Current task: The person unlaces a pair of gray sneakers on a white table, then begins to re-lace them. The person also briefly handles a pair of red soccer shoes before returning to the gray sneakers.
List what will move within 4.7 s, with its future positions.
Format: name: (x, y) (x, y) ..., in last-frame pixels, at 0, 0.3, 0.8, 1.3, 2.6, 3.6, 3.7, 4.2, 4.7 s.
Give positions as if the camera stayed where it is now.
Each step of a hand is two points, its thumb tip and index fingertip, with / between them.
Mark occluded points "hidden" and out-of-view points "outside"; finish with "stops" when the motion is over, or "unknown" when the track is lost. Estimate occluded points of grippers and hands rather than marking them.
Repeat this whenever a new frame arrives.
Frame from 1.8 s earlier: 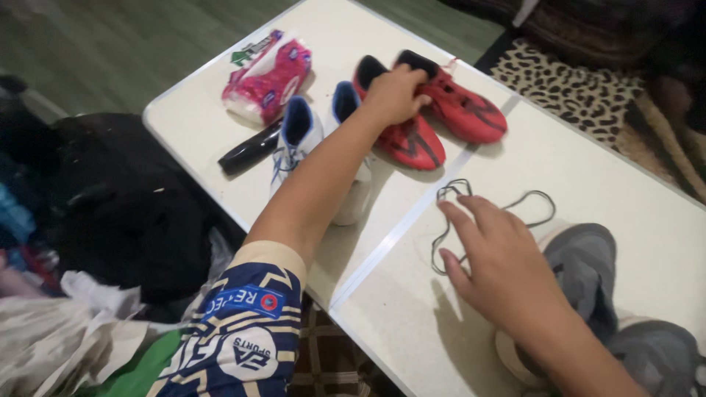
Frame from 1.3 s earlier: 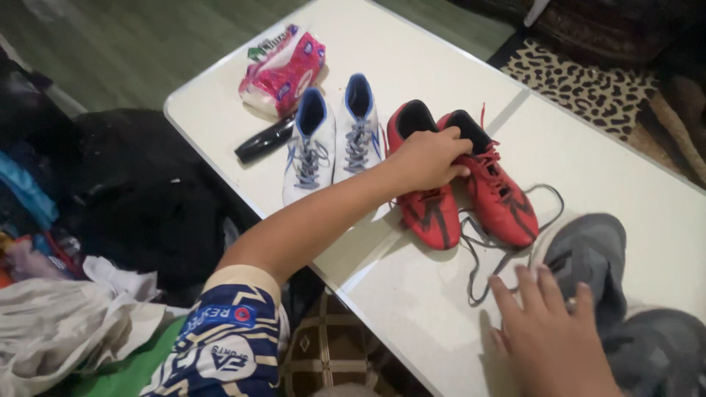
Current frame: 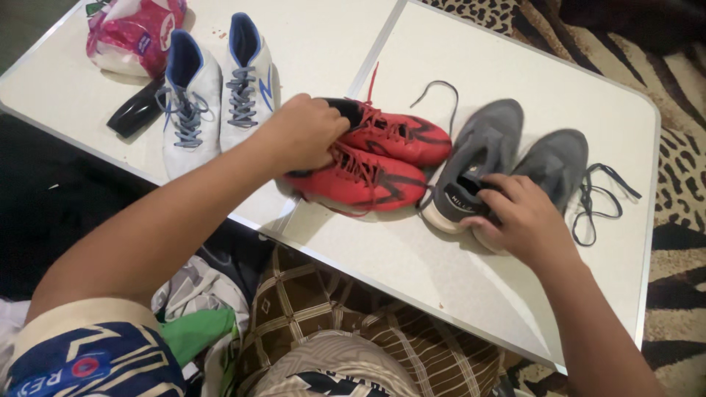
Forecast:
red soccer shoe: (355, 180) (366, 191) (382, 177) (358, 186) (352, 187) (352, 187) (352, 187) (352, 187) (400, 189)
red soccer shoe: (388, 135) (374, 128) (351, 121) (331, 128) (314, 154) (314, 154) (314, 154) (314, 154) (376, 130)
gray sneaker: (474, 165) (476, 138) (480, 134) (488, 117) (488, 117) (488, 117) (488, 117) (488, 117) (499, 118)
gray sneaker: (543, 179) (540, 144) (546, 138) (546, 144) (546, 144) (546, 144) (546, 144) (546, 144) (563, 130)
dark gray shoelace: (448, 116) (448, 116) (448, 116) (429, 113) (505, 77) (536, 35) (537, 41) (535, 65) (535, 65)
left hand: (327, 153)/(332, 134) (346, 176)/(331, 164) (361, 170)/(341, 156) (334, 185)/(315, 170) (380, 134)/(381, 118) (415, 117)/(429, 81) (388, 150)/(395, 114) (316, 211)/(313, 158) (372, 198)/(366, 168)
right hand: (470, 223)/(483, 193) (481, 192)/(495, 164) (469, 193)/(502, 167) (429, 151)/(420, 119) (622, 5)/(618, 8) (567, 23)/(562, 29) (562, 47)/(560, 47) (526, 121)/(538, 120) (493, 175)/(520, 148)

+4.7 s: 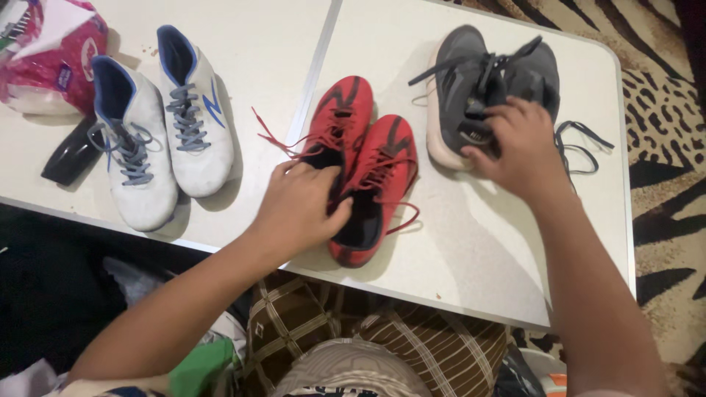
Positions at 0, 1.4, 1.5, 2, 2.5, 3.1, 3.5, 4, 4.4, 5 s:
red soccer shoe: (373, 190) (422, 157) (423, 157) (421, 164) (431, 167) (432, 167) (435, 183) (413, 167) (389, 150) (385, 150)
red soccer shoe: (334, 135) (320, 140) stops
gray sneaker: (461, 97) (475, 80) stops
left hand: (347, 203)/(335, 172) (425, 159)/(408, 143) (421, 169)/(408, 148) (420, 159)/(414, 158) (334, 74)/(352, 100) (424, 168)/(418, 160) (429, 199)/(412, 184) (407, 169)/(398, 156) (383, 144)/(371, 134) (383, 139)/(369, 133)
right hand: (466, 154)/(488, 122) (436, 188)/(434, 146) (437, 186)/(435, 146) (437, 197)/(440, 168) (448, 196)/(446, 161) (573, 189)/(545, 175) (525, 168)/(501, 157) (413, 183)/(423, 166) (388, 157)/(395, 143) (390, 145)/(388, 134)

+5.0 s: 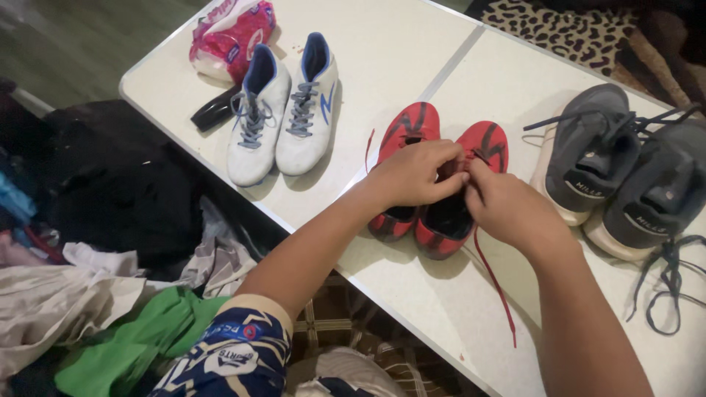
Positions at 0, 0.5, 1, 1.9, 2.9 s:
red soccer shoe: (461, 190) (455, 194) (453, 197) stops
left hand: (463, 179)/(452, 170) (460, 168)/(451, 174) (461, 166)/(449, 177) (462, 166)/(443, 170) (454, 166)/(458, 169)
right hand: (468, 188)/(471, 177) (466, 197)/(476, 197) (459, 197)/(475, 200) (462, 196)/(469, 201) (462, 198)/(469, 196)

